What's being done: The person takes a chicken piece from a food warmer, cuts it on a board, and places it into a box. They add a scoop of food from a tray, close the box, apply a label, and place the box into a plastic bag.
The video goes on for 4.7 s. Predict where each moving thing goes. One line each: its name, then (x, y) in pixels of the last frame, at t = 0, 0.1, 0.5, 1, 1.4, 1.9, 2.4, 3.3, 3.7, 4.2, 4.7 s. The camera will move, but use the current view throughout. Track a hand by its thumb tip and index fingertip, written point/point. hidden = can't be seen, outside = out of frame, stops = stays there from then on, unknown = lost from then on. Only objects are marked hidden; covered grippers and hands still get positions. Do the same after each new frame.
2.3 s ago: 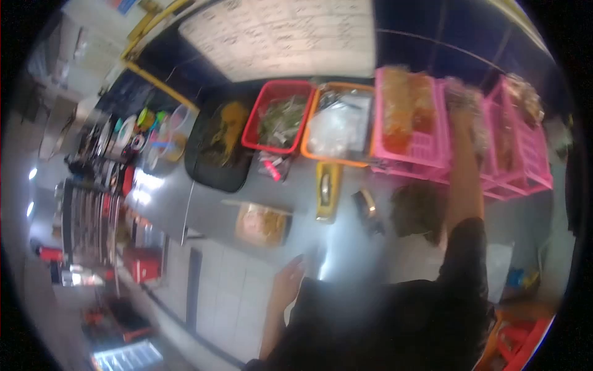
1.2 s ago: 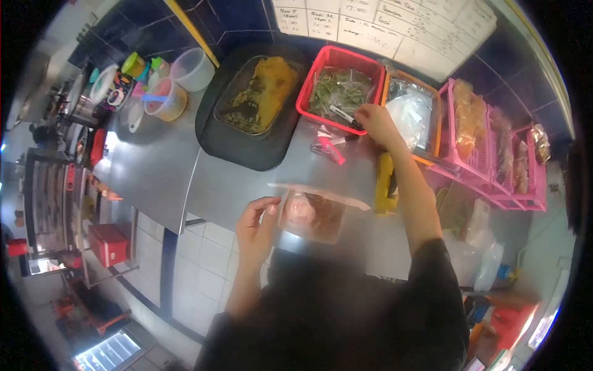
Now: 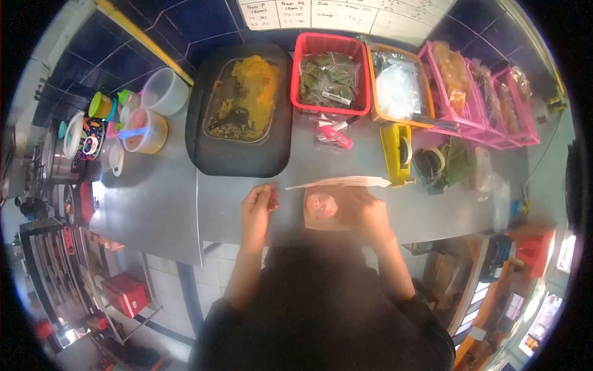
black mesh food cover: (239, 109) (239, 109) (239, 110) (198, 49) (216, 22) (227, 21) (224, 22) (219, 25) stops
black serving scoop: (233, 118) (233, 118) (233, 118) (233, 118) (237, 107) (241, 91) (244, 106) (246, 118) (232, 126) (240, 102) (229, 128)
left hand: (267, 185)/(272, 183) (248, 185)/(255, 182) (218, 174)/(237, 169) (168, 75)/(158, 92) outside/(160, 2) outside outside outside outside stops
right hand: (345, 202)/(338, 191) (350, 207)/(346, 193) (345, 227)/(340, 211) (241, 182)/(240, 174) (222, 120)/(224, 117) (235, 103)/(235, 96) (234, 121)/(233, 112) (229, 115)/(236, 114) (216, 126)/(221, 123) (226, 105)/(230, 101) (213, 126)/(221, 124)

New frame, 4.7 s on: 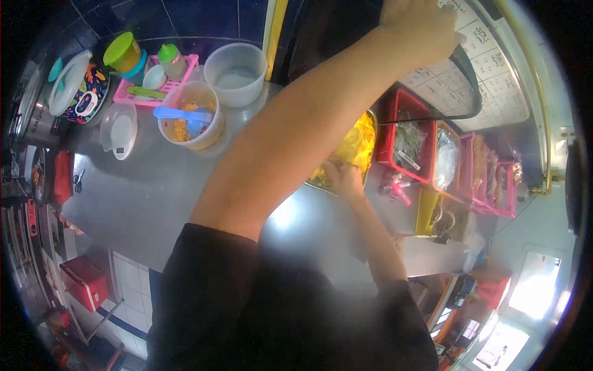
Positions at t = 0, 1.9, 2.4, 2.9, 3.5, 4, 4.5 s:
black mesh food cover: (382, 61) hidden hidden (391, 74) (374, 45) (373, 46) (385, 60)
black serving scoop: (334, 164) hidden hidden (322, 164) (379, 247) (401, 262) (359, 202)

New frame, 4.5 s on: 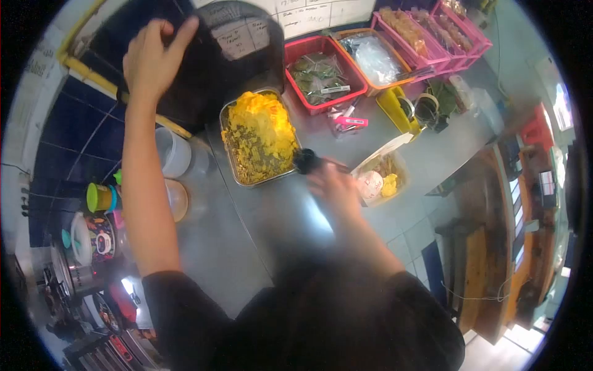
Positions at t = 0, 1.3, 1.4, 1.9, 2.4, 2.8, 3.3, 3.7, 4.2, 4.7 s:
orange takeaway box: (381, 178) (382, 177) (379, 178) (376, 178) (377, 176) (377, 177) (378, 183) (387, 183) (436, 173) (446, 151)
black mesh food cover: (211, 60) (268, 142) stops
black serving scoop: (309, 162) (243, 162) (243, 162) (243, 162) (243, 162) (243, 162) (243, 162) (243, 162) hidden hidden
left hand: (197, 28)/(169, 29) (377, 187)/(363, 171) (381, 188)/(365, 178) (360, 192)/(351, 190) (362, 185)/(351, 182) (362, 179)/(368, 179) (363, 181)/(360, 189) (384, 196)/(383, 169) (427, 176)/(440, 159) (417, 115)/(413, 118)
right hand: (329, 162)/(321, 162) (410, 172)/(404, 157) (405, 180)/(400, 164) (413, 174)/(406, 162) (416, 177)/(407, 162) (404, 165)/(398, 151) (406, 161)/(400, 152) (409, 188)/(391, 168) (445, 188)/(447, 165) (459, 161)/(462, 144)

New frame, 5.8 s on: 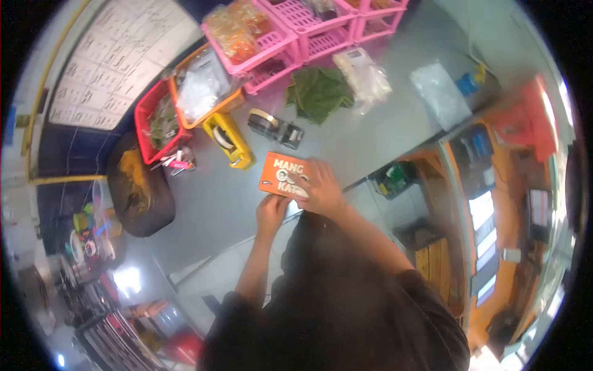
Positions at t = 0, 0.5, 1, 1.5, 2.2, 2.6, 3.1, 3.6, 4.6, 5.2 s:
orange takeaway box: (288, 176) (294, 179) (298, 180) (298, 180) (298, 180) (298, 180) (283, 178) (294, 185) (287, 192) (285, 191)
white printed label: hidden (489, 176) (489, 176) (489, 176) (496, 194) (500, 209) (300, 188) (285, 178) stops
left hand: (289, 198)/(284, 202) (286, 195)/(281, 195) (318, 204)/(310, 203) (388, 206)/(381, 202) (493, 218)/(494, 212) (476, 197)/(472, 192) (308, 198)/(282, 189) (230, 162)/(225, 161) (274, 161)/(273, 167) (227, 157)/(229, 159)
right hand: (300, 194)/(292, 170) (317, 199)/(316, 173) (523, 217)/(534, 220) (523, 215)/(534, 216) (485, 195)/(490, 185) (506, 213)/(511, 197) (311, 193)/(305, 173) (286, 173)/(280, 156) (289, 180)/(284, 162) (288, 180)/(284, 160)

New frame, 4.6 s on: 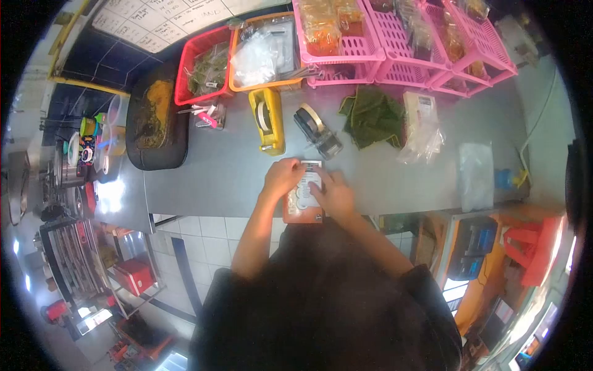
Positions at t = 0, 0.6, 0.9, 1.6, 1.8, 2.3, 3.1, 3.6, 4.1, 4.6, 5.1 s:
white pen: (188, 111) (188, 111) (188, 111) (188, 111) (188, 111) (190, 112) (200, 181) (272, 212) (276, 213) (278, 210) (281, 208)
left hand: (308, 163)/(304, 166) (265, 135)/(266, 137) (263, 150)/(268, 148) (314, 203)/(304, 200) (298, 213)/(288, 212) (186, 114)/(185, 113) (217, 173)/(217, 170) (289, 199)/(288, 196) (292, 198)/(290, 196) (296, 196)/(293, 191) (295, 191)/(294, 187)
right hand: (312, 186)/(317, 167) (312, 186)/(318, 166) (312, 188)/(312, 177) (321, 193)/(315, 177) (311, 203)/(310, 179) (311, 203)/(313, 179) (305, 204)/(306, 176) stops

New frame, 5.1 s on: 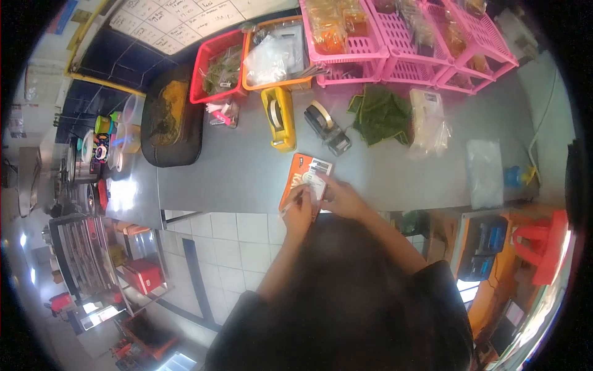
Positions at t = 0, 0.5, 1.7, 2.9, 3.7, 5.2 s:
orange takeaway box: (307, 185) (308, 184) (301, 183) (311, 175) (313, 177) (317, 204)
white printed label: (317, 178) (316, 178) (305, 180) (314, 168) (315, 170) (323, 195)
clear plastic bag: (485, 173) (485, 173) (491, 172) (487, 181) (555, 176) (277, 257)
left hand: (306, 186)/(305, 183) (308, 186)/(306, 187) (222, 126)/(234, 136) (297, 171)/(293, 172) (299, 170)/(299, 169) (219, 272)/(227, 243)
right hand: (320, 201)/(320, 170) (319, 202)/(319, 171) (491, 173)/(491, 168) (489, 180)/(489, 183) unknown

